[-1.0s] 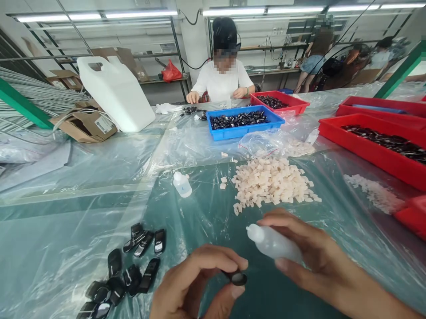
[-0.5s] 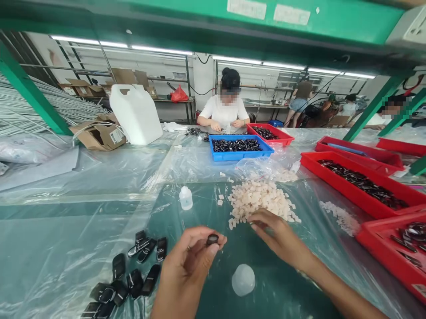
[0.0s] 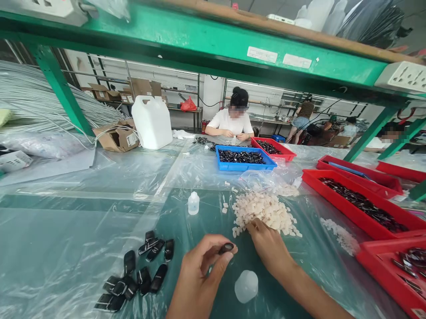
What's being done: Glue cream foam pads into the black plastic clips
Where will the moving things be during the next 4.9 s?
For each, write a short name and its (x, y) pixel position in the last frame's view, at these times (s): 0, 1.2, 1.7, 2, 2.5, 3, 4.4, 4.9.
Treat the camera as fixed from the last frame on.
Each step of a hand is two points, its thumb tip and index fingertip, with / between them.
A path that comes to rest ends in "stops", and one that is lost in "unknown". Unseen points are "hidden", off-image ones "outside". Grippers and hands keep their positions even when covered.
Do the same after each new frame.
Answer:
black plastic clip: (226, 248) (236, 275) (233, 271) (231, 268) (228, 263) (244, 286) (250, 298) (322, 230)
cream foam pad: hidden (245, 269) (243, 264) (241, 261) (239, 257) hidden hidden hidden
left hand: (232, 247)/(235, 250) (240, 276)/(250, 277) unknown
right hand: (247, 236)/(248, 230) (257, 278)/(250, 281) (308, 207)/(303, 200) (324, 218)/(324, 213) (302, 226)/(305, 230) (261, 282)/(263, 290) (257, 306)/(260, 296) (327, 226)/(326, 231)

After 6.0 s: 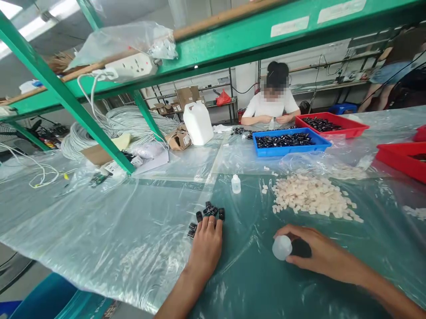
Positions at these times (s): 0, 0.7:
translucent glue squeeze bottle: (282, 247) (290, 218)
left hand: (226, 231)/(224, 221) (265, 212)/(273, 208)
right hand: (287, 257)/(278, 243) (291, 227)/(287, 212)

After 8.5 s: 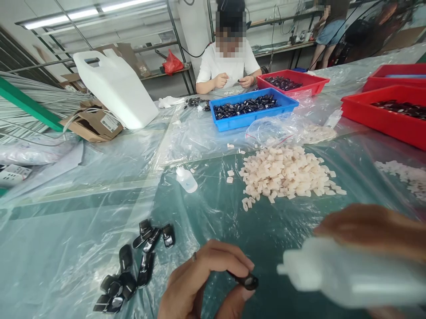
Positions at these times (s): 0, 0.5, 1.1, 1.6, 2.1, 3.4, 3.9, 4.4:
black plastic clip: hidden (207, 260) (209, 299) (189, 295) outside outside outside (179, 299)

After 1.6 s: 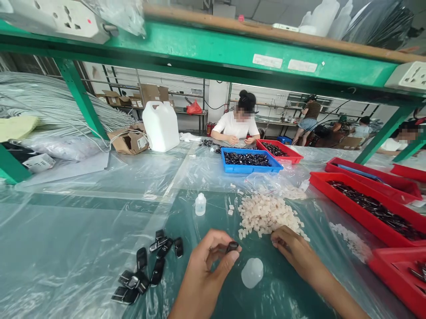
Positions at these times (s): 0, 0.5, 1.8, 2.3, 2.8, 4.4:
black plastic clip: (232, 246) (237, 264) (211, 258) (215, 256) (224, 252) (228, 270)
left hand: (234, 244)/(235, 249) (242, 263)/(244, 269) (228, 247)/(222, 263) (235, 240)/(230, 255) (236, 252)/(234, 247) (235, 272)/(240, 264)
right hand: (271, 240)/(274, 243) (253, 261)/(251, 265) (296, 235)/(296, 231) (343, 234)/(345, 228) unknown

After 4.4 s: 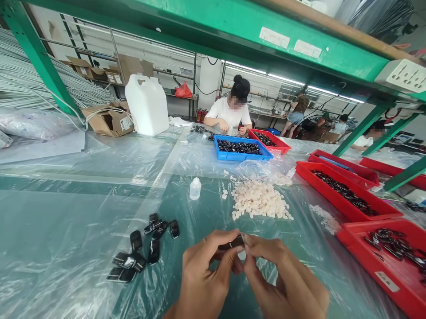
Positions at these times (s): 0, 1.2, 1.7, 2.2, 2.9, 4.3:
translucent glue squeeze bottle: (242, 255) (242, 255) (242, 255) (242, 255) (247, 236) (272, 256)
black plastic clip: (232, 243) (234, 241) (313, 221) hidden hidden hidden
right hand: (255, 247)/(247, 248) (255, 249)/(251, 249) (310, 213)/(311, 217) (313, 213)/(308, 212) (253, 246)/(242, 235) (268, 255)/(269, 232)

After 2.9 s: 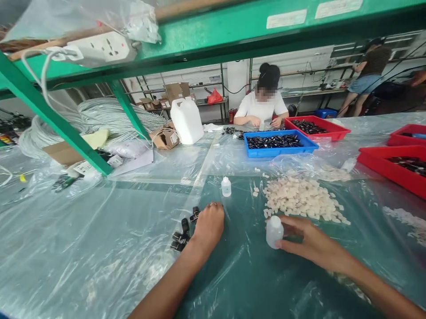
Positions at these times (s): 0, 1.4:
translucent glue squeeze bottle: (274, 232) (307, 260)
left hand: (233, 213)/(229, 205) (265, 234)/(273, 225)
right hand: (276, 240)/(266, 229) (299, 254)/(296, 230)

